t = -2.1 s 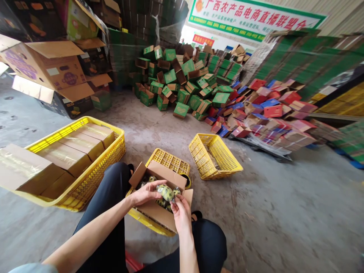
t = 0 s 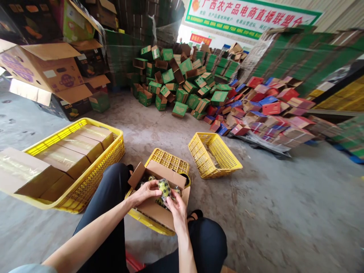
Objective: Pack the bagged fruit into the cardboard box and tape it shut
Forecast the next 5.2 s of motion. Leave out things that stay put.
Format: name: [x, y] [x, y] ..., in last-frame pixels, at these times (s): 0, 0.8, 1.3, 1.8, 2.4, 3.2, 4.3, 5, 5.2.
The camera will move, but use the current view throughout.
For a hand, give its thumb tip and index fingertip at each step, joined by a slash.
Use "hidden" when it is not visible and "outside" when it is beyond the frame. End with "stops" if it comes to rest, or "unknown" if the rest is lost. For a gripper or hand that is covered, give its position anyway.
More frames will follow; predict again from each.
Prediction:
green fruit in black-dotted clear bag: [164, 188] [167, 192] [169, 192] [167, 196] [166, 195] [166, 194] [165, 193] [165, 188] [165, 190]
left hand: [161, 193]/[163, 187] [162, 193]/[162, 187] [162, 195]/[164, 190] [163, 198]/[162, 188] [160, 185]/[162, 187] [160, 185]/[162, 186] [160, 185]/[163, 184] [159, 185]/[161, 181] [160, 189]/[162, 179]
right hand: [168, 196]/[169, 189] [165, 197]/[169, 187] [170, 197]/[174, 186] [176, 194]/[175, 191] [176, 194]/[176, 193] [178, 194]/[177, 192] [173, 196]/[172, 194] [175, 194]/[176, 187] [176, 193]/[175, 185]

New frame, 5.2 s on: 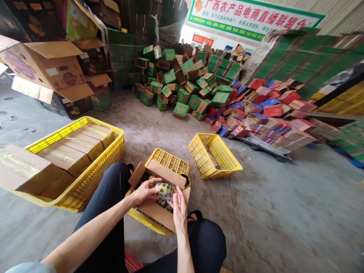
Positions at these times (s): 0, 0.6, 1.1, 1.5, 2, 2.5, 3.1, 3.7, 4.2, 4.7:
green fruit in black-dotted clear bag: [165, 190] [167, 193] [165, 193] [173, 194] [170, 193] [174, 195] hidden hidden hidden hidden
green fruit in black-dotted clear bag: [151, 177] [151, 177] [151, 177] [153, 179] [154, 181] [155, 183] [165, 191] [167, 193] [170, 192] [167, 190]
left hand: [160, 189]/[163, 180] [162, 198]/[165, 179] [162, 198]/[163, 186] [157, 190]/[159, 175] [152, 183]/[158, 178] [152, 179]/[155, 180] [158, 182]/[157, 182] [159, 184]/[156, 187] [161, 189]/[164, 180] [158, 183]/[163, 181]
right hand: [176, 194]/[176, 186] [169, 198]/[176, 187] [167, 198]/[174, 186] [173, 196]/[176, 187] [169, 198]/[165, 189] [167, 200]/[164, 193] [173, 193]/[171, 188] [179, 193]/[175, 193] [180, 193]/[177, 193] [177, 195]/[174, 186]

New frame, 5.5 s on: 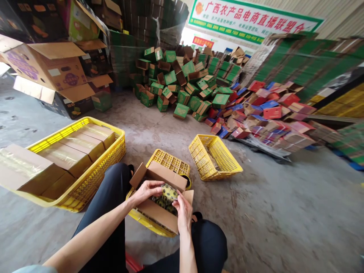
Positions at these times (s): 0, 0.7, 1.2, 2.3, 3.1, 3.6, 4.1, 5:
left hand: [162, 188]/[165, 184] [158, 180]/[156, 184] [159, 179]/[158, 182] [161, 184]/[163, 186] [162, 188]/[166, 186] [162, 188]/[166, 189] [160, 183]/[160, 183] [160, 183]/[162, 181]

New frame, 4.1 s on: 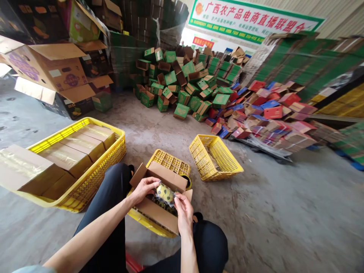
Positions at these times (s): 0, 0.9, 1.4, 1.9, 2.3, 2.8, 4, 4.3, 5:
green fruit in black-dotted clear bag: [165, 193] [168, 193] [169, 193] [179, 192] [178, 194] [174, 195] hidden hidden hidden
green fruit in black-dotted clear bag: hidden hidden hidden hidden hidden hidden [162, 186] [165, 195] [168, 193]
left hand: [160, 183]/[160, 183] [160, 183]/[162, 181] [161, 190]/[163, 186] [156, 178]/[157, 174] [159, 193]/[159, 190] [156, 196]/[156, 189] [162, 185]/[164, 183] [165, 207]/[172, 190] [163, 190]/[164, 188]
right hand: [176, 197]/[175, 196] [178, 196]/[178, 195] [182, 194]/[176, 191] [182, 196]/[185, 189] [178, 199]/[181, 192] [173, 198]/[174, 192] [170, 191]/[171, 182] [171, 195]/[170, 189] [177, 195]/[177, 193]

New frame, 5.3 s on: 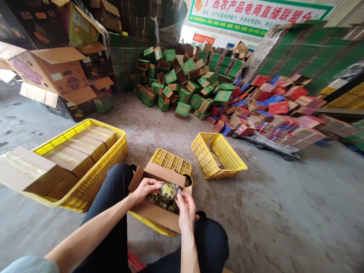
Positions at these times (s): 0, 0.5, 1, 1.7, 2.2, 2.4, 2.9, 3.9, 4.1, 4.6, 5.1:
left hand: [162, 186]/[163, 187] [159, 179]/[164, 185] [161, 190]/[163, 178] [162, 190]/[166, 182] [159, 182]/[157, 183] [159, 182]/[158, 182] [160, 182]/[164, 180] [159, 182]/[162, 182] [158, 180]/[160, 181] [157, 177]/[164, 181] [160, 187]/[163, 184]
right hand: [179, 193]/[179, 193] [178, 195]/[178, 194] [181, 193]/[178, 186] [174, 196]/[174, 193] [173, 195]/[174, 195] [174, 195]/[175, 195] [170, 199]/[170, 202] [175, 194]/[175, 196] [176, 193]/[176, 194] [178, 195]/[179, 195] [175, 195]/[175, 189]

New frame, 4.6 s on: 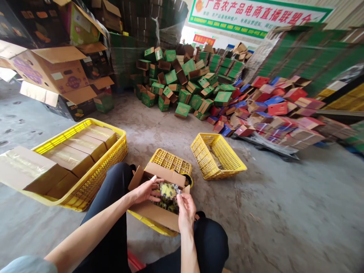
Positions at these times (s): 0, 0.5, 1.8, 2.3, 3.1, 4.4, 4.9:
green fruit in black-dotted clear bag: [168, 191] [166, 191] [167, 191] [176, 191] [176, 194] hidden hidden
left hand: [157, 177]/[164, 181] [160, 186]/[163, 184] [161, 198]/[164, 185] [154, 179]/[156, 169] [152, 188]/[152, 190] [162, 190]/[164, 185] [160, 187]/[159, 184]
right hand: [178, 195]/[178, 195] [175, 195]/[175, 189] [169, 198]/[172, 186] [177, 195]/[181, 186] [176, 195]/[179, 186] [174, 194]/[174, 192] [173, 195]/[174, 188]

